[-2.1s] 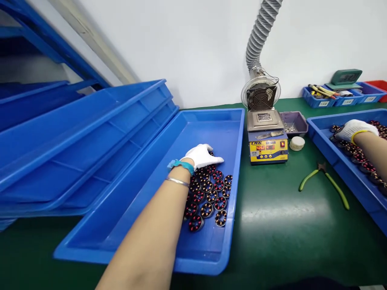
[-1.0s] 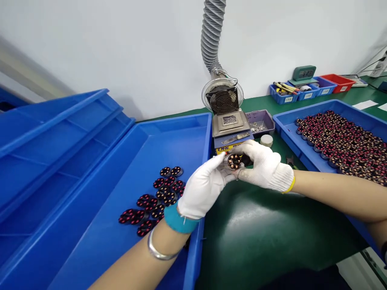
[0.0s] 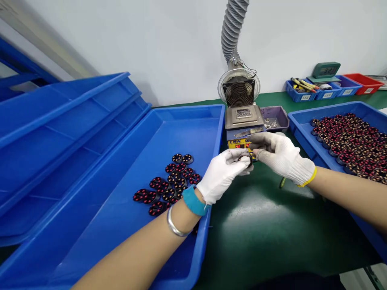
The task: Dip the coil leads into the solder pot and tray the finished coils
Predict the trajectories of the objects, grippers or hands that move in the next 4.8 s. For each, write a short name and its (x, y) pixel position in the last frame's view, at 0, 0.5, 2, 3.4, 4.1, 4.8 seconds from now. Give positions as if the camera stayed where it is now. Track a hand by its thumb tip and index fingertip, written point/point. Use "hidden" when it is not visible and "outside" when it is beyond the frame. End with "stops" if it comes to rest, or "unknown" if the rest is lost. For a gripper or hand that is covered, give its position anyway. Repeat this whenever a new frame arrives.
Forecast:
black ring coil with red and copper windings: (249, 157) (241, 153) (250, 154) (246, 96) (240, 106) (228, 119)
left hand: (251, 160)/(248, 152) (242, 152)/(239, 146) (247, 169)/(247, 178) (254, 160)/(247, 173) (258, 166)/(253, 174) (245, 149)/(242, 144)
right hand: (254, 153)/(247, 139) (246, 175)/(238, 163) (254, 156)/(248, 148) (246, 98)/(247, 94) (242, 107)/(242, 102) (227, 119)/(228, 111)

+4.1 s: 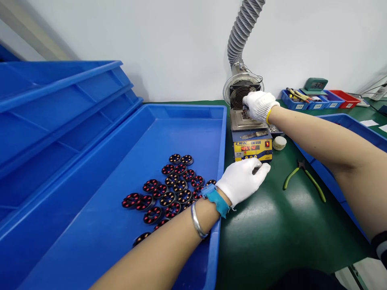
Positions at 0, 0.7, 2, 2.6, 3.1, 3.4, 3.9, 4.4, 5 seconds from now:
black ring coil with red and copper windings: (246, 110) (239, 120) (244, 111) (244, 110) (266, 107) (311, 119) hidden hidden hidden
black ring coil with red and copper windings: hidden hidden hidden hidden hidden (196, 160) (197, 146) (260, 159) (257, 158)
left hand: (269, 166)/(263, 174) (257, 149)/(250, 145) (263, 157)/(260, 162) (262, 155)/(260, 159) (199, 152)/(186, 153) (204, 163)/(196, 155) (212, 148)/(200, 149) (262, 156)/(261, 151) (266, 160)/(258, 151)
right hand: (249, 110)/(248, 106) (240, 119)/(239, 112) (245, 112)/(242, 108) (245, 110)/(242, 105) (264, 103)/(265, 107) (308, 121)/(306, 122) (310, 127)/(314, 125) (255, 172)/(249, 150) (261, 170)/(255, 143)

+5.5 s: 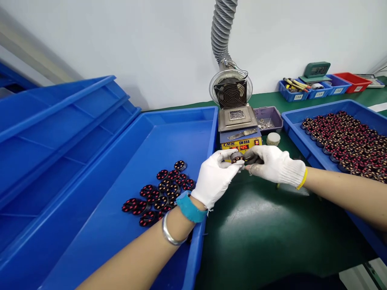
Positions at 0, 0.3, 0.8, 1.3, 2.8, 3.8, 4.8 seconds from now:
black ring coil with red and copper windings: (238, 159) (243, 160) (246, 159) (245, 156) (245, 153) (235, 104) (224, 123)
left hand: (244, 162)/(238, 152) (245, 166)/(242, 153) (242, 167)/(245, 167) (260, 173)/(250, 167) (240, 156)/(241, 166) (253, 167)/(246, 180) (238, 151)/(235, 145)
right hand: (248, 168)/(245, 160) (247, 166)/(242, 149) (249, 164)/(244, 155) (246, 158)/(245, 152) (244, 156)/(244, 149) (236, 108)/(237, 105) (222, 123)/(226, 117)

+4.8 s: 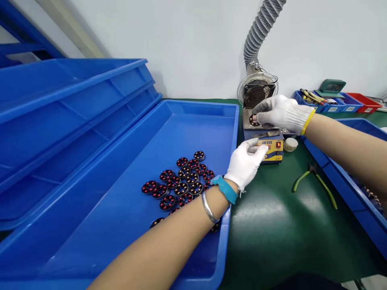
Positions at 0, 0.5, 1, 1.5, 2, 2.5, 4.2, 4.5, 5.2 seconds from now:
black ring coil with red and copper windings: (255, 120) (263, 141) (262, 107) (254, 124) (265, 117) (258, 112) (308, 132) hidden hidden
black ring coil with red and copper windings: hidden hidden hidden hidden hidden hidden hidden (196, 130) (268, 148)
left hand: (268, 147)/(261, 142) (263, 146)/(261, 142) (268, 149)/(267, 150) (261, 141)/(255, 140) (266, 148)/(264, 154) (275, 156)/(269, 164) unknown
right hand: (254, 120)/(256, 115) (261, 138)/(260, 139) (261, 109)/(264, 106) (254, 126)/(256, 123) (265, 118)/(268, 117) (259, 112)/(261, 110) (310, 127)/(314, 126) (316, 121)/(318, 121) (271, 164)/(270, 139)

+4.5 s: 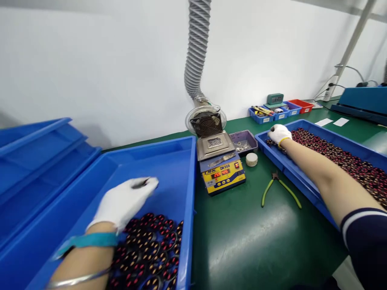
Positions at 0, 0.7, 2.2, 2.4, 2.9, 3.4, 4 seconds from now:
black ring coil with red and copper windings: (141, 184) (218, 181) (222, 188) (224, 184) (224, 185) stops
left hand: (161, 179)/(156, 183) (217, 187)/(216, 172) (216, 198)/(222, 187) (219, 205)/(221, 209) (230, 203)/(217, 200) (218, 206)/(203, 216) (209, 195)/(202, 197)
right hand: (269, 132)/(272, 131) (227, 194)/(218, 170) (228, 192)/(221, 179) (229, 186)/(223, 174) (230, 185)/(223, 174) (229, 189)/(222, 178) (226, 189)/(221, 180)

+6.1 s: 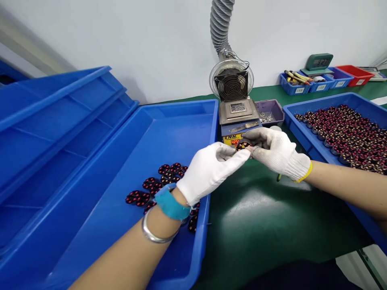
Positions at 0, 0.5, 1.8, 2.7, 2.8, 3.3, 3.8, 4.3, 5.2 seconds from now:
black ring coil with red and copper windings: (244, 147) (243, 146) (228, 110) (236, 96) (236, 98) (231, 96) (229, 135) (229, 137) (235, 98)
left hand: (247, 154)/(235, 159) (247, 152)/(241, 162) (230, 141)/(208, 127) (245, 154)/(237, 139) (245, 155)/(237, 139) (244, 154)/(238, 139) (233, 145)/(234, 134) (227, 140)/(223, 142) (237, 146)/(234, 150)
right hand: (246, 149)/(242, 137) (246, 149)/(241, 135) (229, 111)/(229, 104) (236, 100)/(234, 95) (237, 102)/(235, 98) (231, 96)/(231, 89) (227, 138)/(224, 126) (231, 139)/(228, 133) (241, 101)/(232, 96)

